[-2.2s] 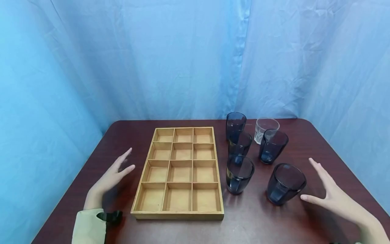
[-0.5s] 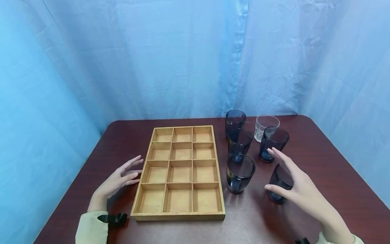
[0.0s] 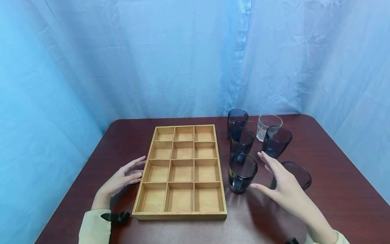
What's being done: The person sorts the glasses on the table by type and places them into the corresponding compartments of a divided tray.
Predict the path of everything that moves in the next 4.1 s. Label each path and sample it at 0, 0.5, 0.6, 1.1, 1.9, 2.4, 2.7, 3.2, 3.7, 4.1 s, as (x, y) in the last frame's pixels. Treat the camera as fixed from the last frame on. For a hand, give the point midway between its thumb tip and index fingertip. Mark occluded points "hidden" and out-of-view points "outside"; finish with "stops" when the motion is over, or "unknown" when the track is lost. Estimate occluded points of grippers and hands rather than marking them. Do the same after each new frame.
dark blue tinted glass: (242, 174) (242, 174) (242, 174) (242, 173) (242, 175) (240, 168) (231, 156) (213, 146) (201, 136) (193, 134)
right hand: (256, 167) (250, 166) (250, 166) (248, 165) (246, 167) (244, 158) (236, 148) (219, 138) (205, 129) (197, 127)

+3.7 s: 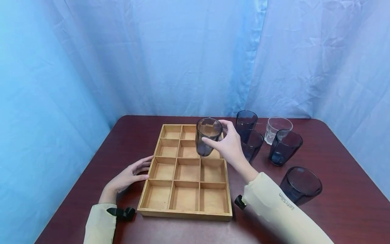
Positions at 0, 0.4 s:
dark blue tinted glass: (208, 136) (201, 134)
right hand: (214, 129) (205, 127)

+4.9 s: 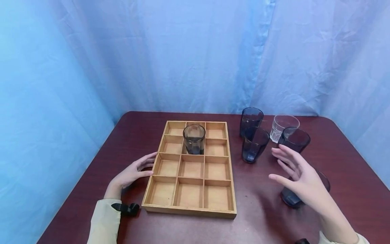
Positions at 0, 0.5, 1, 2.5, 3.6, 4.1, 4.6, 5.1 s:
dark blue tinted glass: (300, 192) (300, 192) (300, 192) (304, 185) (292, 176) (275, 168) (260, 158) (244, 149)
right hand: (276, 159) (300, 164) (315, 168) (311, 180) (300, 171) (282, 163) (268, 152) (251, 143)

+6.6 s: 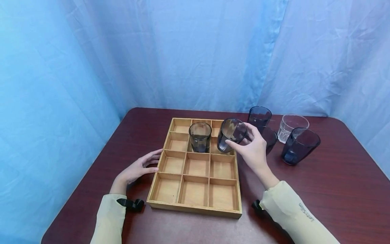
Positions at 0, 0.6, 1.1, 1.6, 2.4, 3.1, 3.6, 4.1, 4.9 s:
right hand: (237, 132) (236, 133) (234, 133) (231, 134) (234, 133) (243, 136) (258, 130) (269, 127) (269, 130)

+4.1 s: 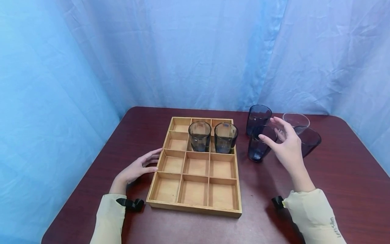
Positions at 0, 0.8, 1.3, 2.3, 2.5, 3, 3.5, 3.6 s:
dark blue tinted glass: (261, 144) (261, 144) (262, 143) (262, 143) (263, 143) (261, 142) (252, 145) (247, 147)
right hand: (269, 126) (270, 129) (268, 132) (268, 133) (268, 133) (265, 133) (254, 137) (251, 139)

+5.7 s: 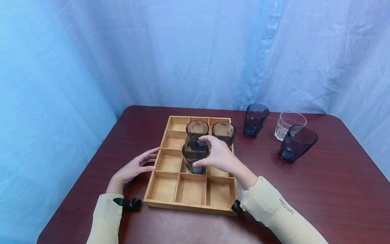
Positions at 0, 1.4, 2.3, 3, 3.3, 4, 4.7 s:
right hand: (199, 150) (232, 150) (287, 138) (309, 136) (310, 137) (308, 138) (305, 138)

